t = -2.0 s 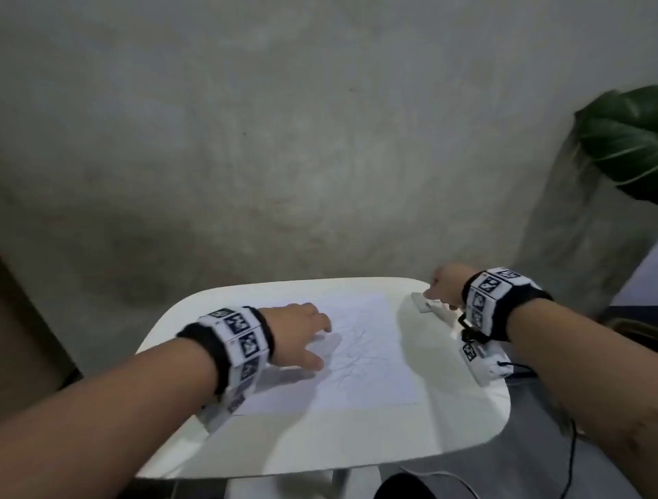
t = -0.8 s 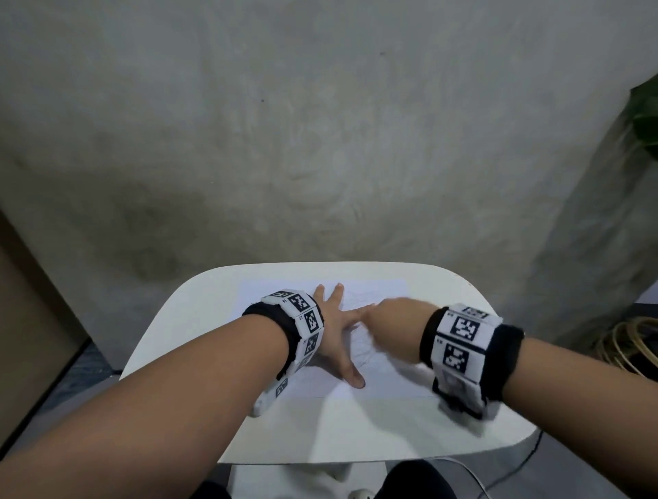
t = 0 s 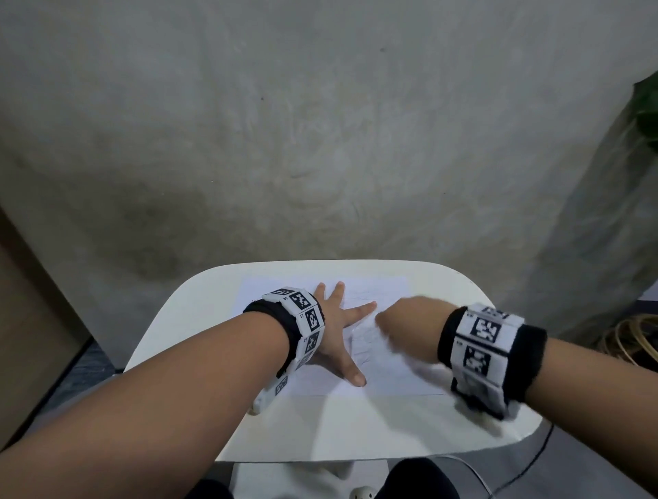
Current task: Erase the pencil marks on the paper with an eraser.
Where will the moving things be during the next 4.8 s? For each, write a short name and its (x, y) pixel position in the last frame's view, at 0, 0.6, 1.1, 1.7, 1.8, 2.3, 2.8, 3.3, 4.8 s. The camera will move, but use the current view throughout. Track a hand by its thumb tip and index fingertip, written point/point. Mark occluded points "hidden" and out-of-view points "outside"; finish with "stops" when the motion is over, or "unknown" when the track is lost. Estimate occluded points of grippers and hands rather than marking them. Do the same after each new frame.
small white eraser: (386, 344) (380, 372) (388, 379) (419, 354) (413, 359) (415, 357) (422, 356) (381, 353) (383, 352)
left hand: (359, 385)/(374, 300) (358, 385)/(373, 299) (357, 384)/(374, 300) (358, 384)/(374, 300) (358, 384)/(373, 300) (359, 384)/(373, 300) (359, 386)/(373, 300) (358, 384)/(372, 299) (342, 393)/(371, 308)
right hand: (397, 338)/(395, 338) (389, 362)/(385, 359) (398, 365)/(394, 366) (418, 353)/(421, 355) (417, 354)/(422, 354) (426, 352)/(423, 357) (428, 351)/(425, 354) (387, 345)/(389, 352) (388, 351)/(388, 346)

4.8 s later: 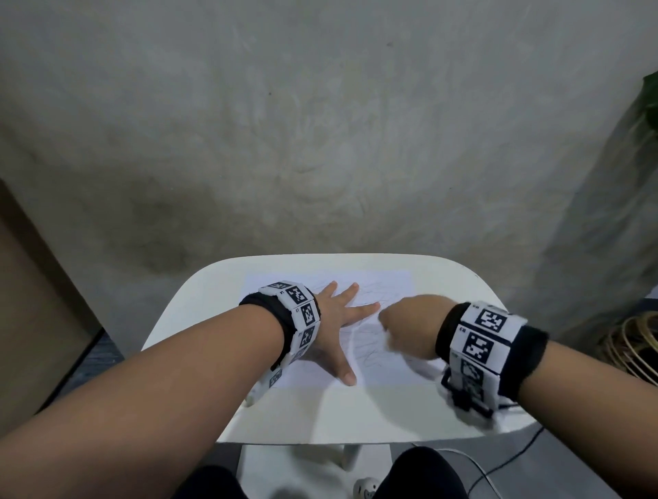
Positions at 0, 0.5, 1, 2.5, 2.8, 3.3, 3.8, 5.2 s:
small white eraser: (389, 342) (365, 360) (356, 362) (416, 303) hidden hidden hidden hidden
left hand: (348, 381)/(377, 300) (349, 382)/(378, 302) (346, 383)/(376, 303) (348, 384)/(377, 301) (365, 373)/(381, 293) (365, 367)/(377, 286) stops
right hand: (393, 341)/(393, 336) (372, 358)/(367, 346) (378, 361)/(362, 349) (419, 299)/(420, 304) (410, 293)/(412, 299) (421, 311)/(420, 306) (415, 311)/(416, 306) (387, 306)/(380, 302)

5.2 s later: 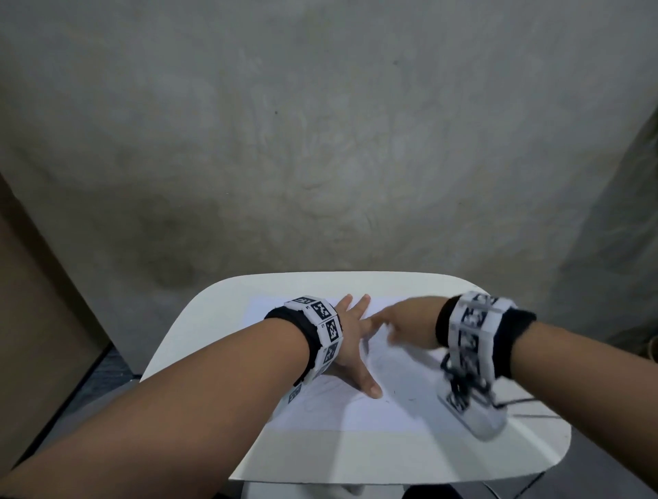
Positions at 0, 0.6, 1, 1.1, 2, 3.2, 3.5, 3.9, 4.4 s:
left hand: (373, 395)/(386, 308) (373, 396)/(385, 307) (372, 395)/(382, 310) (373, 396)/(383, 309) (372, 395)/(386, 307) (345, 401)/(364, 311) stops
right hand: (396, 329)/(388, 324) (403, 310)/(407, 304) (388, 331)/(385, 320) (394, 321)/(397, 314) (415, 324)/(420, 322) (404, 326)/(409, 324) (395, 327)/(401, 324) (372, 352)/(365, 337) (385, 326)/(390, 324)

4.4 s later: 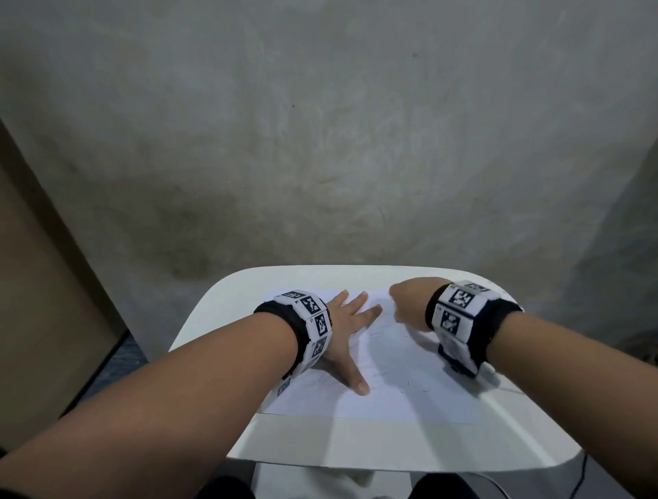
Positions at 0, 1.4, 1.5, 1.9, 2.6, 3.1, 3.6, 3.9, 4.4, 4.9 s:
small white eraser: hidden hidden hidden (384, 369) (423, 338) (415, 359) (407, 382) (397, 392) hidden hidden
right hand: (399, 319)/(404, 317) (399, 332)/(401, 327) (391, 346)/(387, 338) (389, 367)/(391, 361) (427, 333)/(430, 334) (414, 354)/(417, 348) (411, 371)/(411, 369) (403, 384)/(405, 379) (399, 340)/(398, 334) (402, 312)/(411, 313)

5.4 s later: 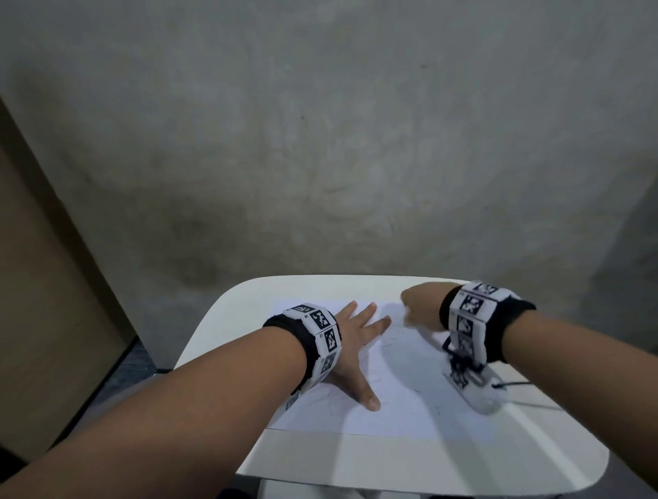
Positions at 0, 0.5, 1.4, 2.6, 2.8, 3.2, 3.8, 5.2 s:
left hand: (370, 407)/(388, 316) (371, 407)/(382, 310) (355, 409)/(365, 314) stops
right hand: (411, 316)/(416, 312) (400, 317)/(405, 314) (406, 311)/(414, 309) (390, 336)/(392, 331) (377, 343)/(378, 335) (371, 345)/(372, 333) (368, 367)/(364, 346) (403, 336)/(406, 336)

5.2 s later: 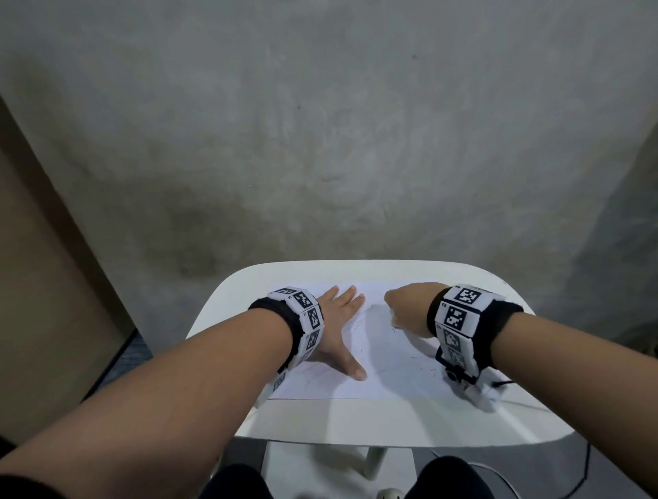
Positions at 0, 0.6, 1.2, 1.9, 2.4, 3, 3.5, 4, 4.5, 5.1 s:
left hand: (357, 378)/(362, 294) (343, 387)/(363, 301) (343, 389)/(363, 302) (342, 391)/(363, 302) (344, 389)/(362, 301) (348, 362)/(352, 285) stops
right hand: (398, 313)/(400, 312) (394, 347)/(388, 332) (394, 349)/(388, 345) (376, 381)/(364, 370) (400, 286)/(401, 294) (359, 313)/(353, 305) (387, 292)/(385, 288) (369, 307)/(366, 301) (369, 299)/(366, 294) (361, 297)/(356, 298)

